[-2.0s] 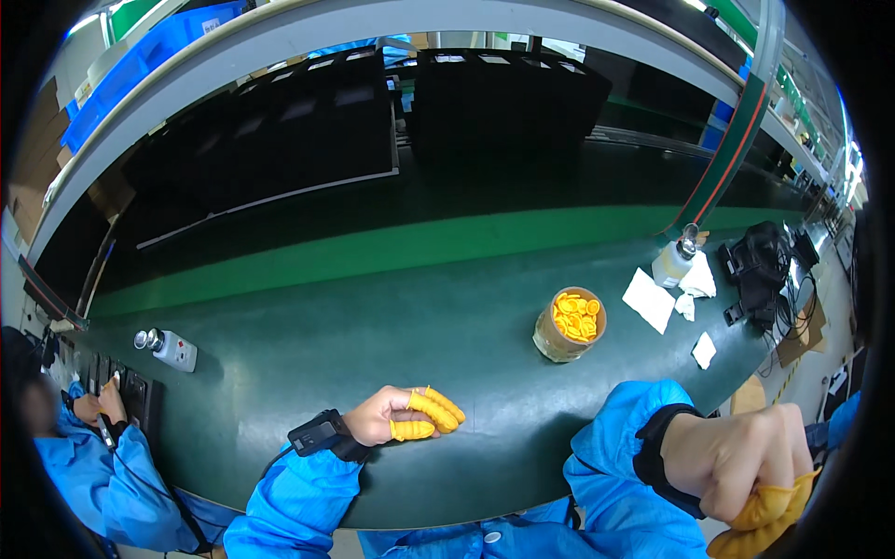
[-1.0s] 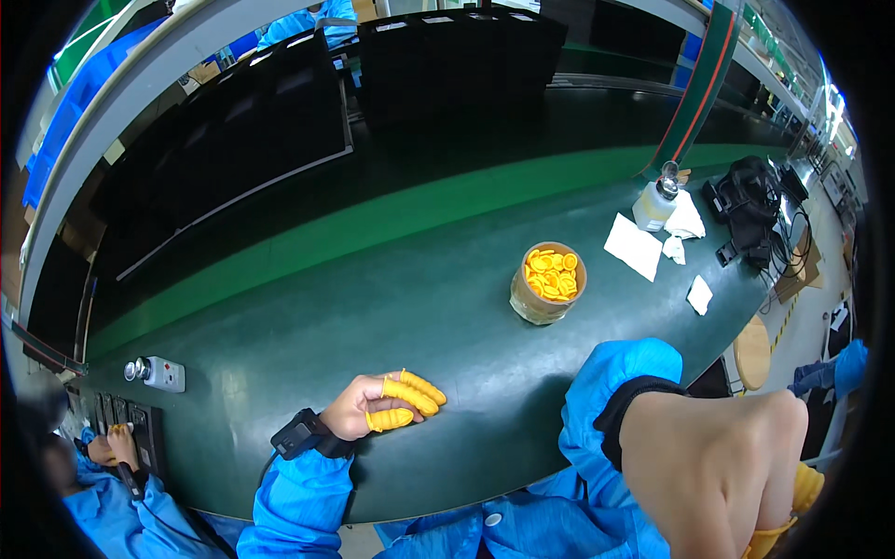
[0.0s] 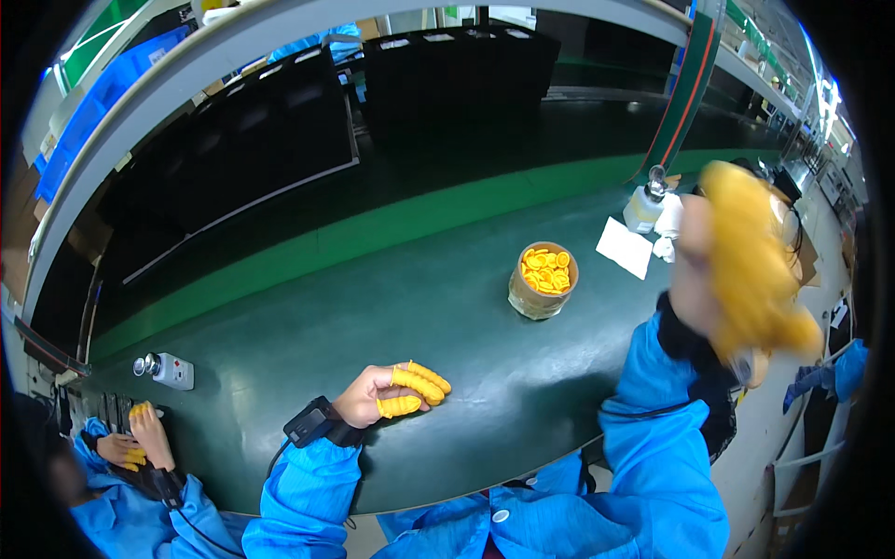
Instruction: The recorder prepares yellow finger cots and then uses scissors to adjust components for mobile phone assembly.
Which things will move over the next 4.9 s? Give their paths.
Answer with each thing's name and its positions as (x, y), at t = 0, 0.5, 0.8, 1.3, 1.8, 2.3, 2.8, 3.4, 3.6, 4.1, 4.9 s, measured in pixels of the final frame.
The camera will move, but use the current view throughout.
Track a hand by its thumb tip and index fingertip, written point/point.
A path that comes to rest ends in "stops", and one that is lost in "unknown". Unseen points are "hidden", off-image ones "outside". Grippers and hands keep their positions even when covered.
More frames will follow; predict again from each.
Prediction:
cardboard cup of yellow finger cots: (543, 281) (533, 280) (560, 279) outside outside outside stops
left hand: (419, 401)/(436, 395) (409, 385)/(428, 374) (412, 382)/(429, 370) (424, 413)/(437, 406) (345, 419)/(363, 404) (361, 511)/(379, 492) (414, 537)/(430, 513) (404, 535)/(416, 508) (405, 538)/(420, 511) (400, 546)/(416, 524) unknown
right hand: (752, 324)/(732, 315) (578, 274)/(570, 266) (607, 273)/(600, 258) outside outside (738, 513)/(754, 475) (634, 404)/(614, 392) outside outside outside (443, 399)/(424, 389)

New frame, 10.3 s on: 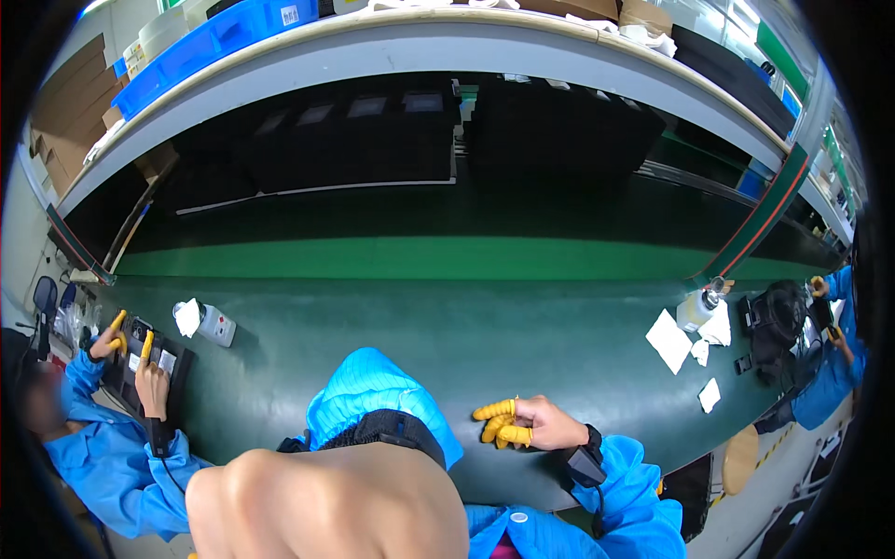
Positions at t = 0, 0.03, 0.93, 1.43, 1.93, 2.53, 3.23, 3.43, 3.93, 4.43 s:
black foam phone tray: (340, 113) (340, 113) (351, 110) (345, 121) (403, 295) (466, 409) (466, 409) (470, 405) (460, 441) (463, 444)
gray smartphone: hidden hidden hidden hidden (285, 225) (353, 392) (353, 392) (351, 390) (336, 439) (337, 443)
gray smartphone: hidden hidden hidden hidden (355, 253) (428, 406) (428, 406) (428, 401) (420, 447) (422, 449)
gray smartphone: hidden hidden hidden (373, 113) (428, 294) (512, 409) (512, 409) (512, 406) (512, 438) (514, 440)
gray smartphone: hidden hidden (425, 103) (430, 113) (501, 338) (586, 408) (586, 408) (587, 409) (595, 434) (598, 438)
right hand: (497, 431)/(477, 415) (497, 432)/(478, 417) (498, 441)/(482, 423) (504, 440)/(481, 416) (547, 364)/(538, 351) (678, 410)/(680, 393) (617, 411)/(630, 391) (615, 413)/(627, 393) (625, 436)/(638, 415) (627, 437)/(644, 415)

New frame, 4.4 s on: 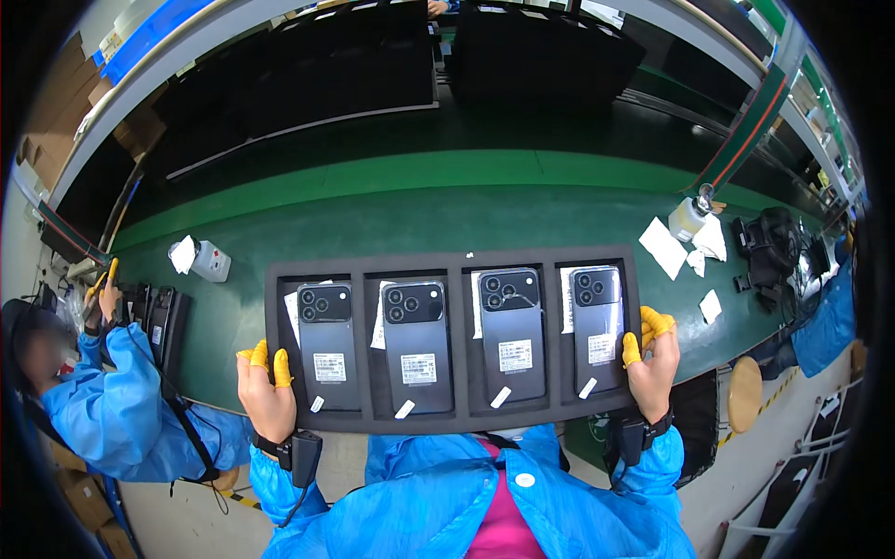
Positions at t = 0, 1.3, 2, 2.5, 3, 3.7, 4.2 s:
black foam phone tray: (459, 342) (471, 310) (488, 334) stops
gray smartphone: (329, 348) (343, 318) (370, 331) (362, 318) (350, 284) stops
gray smartphone: (417, 349) (433, 317) (452, 333) (452, 333) (451, 338) (454, 331) (448, 289)
gray smartphone: (512, 338) (525, 314) (538, 326) (538, 326) (535, 330) (545, 326) (528, 290)
gray smartphone: (598, 333) (600, 310) (608, 323) (604, 315) (606, 275) stops
left hand: (280, 356)/(265, 348) (295, 318)/(281, 307) (390, 289)/(380, 276) (382, 277)/(360, 270) (450, 284)/(438, 265) (479, 292)/(446, 261) (463, 233)/(447, 212)
right hand: (630, 340)/(644, 314) (641, 314)/(650, 290) (580, 275)/(585, 262) (584, 276)/(599, 257) (518, 292)/(529, 268) (511, 288)/(530, 257) (514, 232)/(525, 216)

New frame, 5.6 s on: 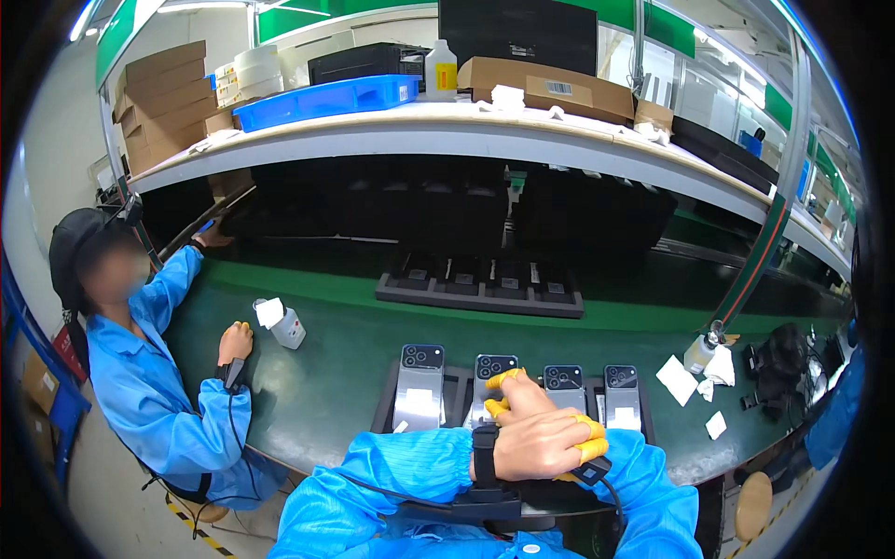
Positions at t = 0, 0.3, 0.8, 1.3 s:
left hand: (576, 459)/(604, 441) (571, 460)/(604, 437) (571, 464)/(601, 437) (560, 444)/(588, 374)
right hand: (491, 404)/(493, 384) (502, 412)/(500, 392) (498, 393)/(498, 374) (517, 410)/(523, 390)

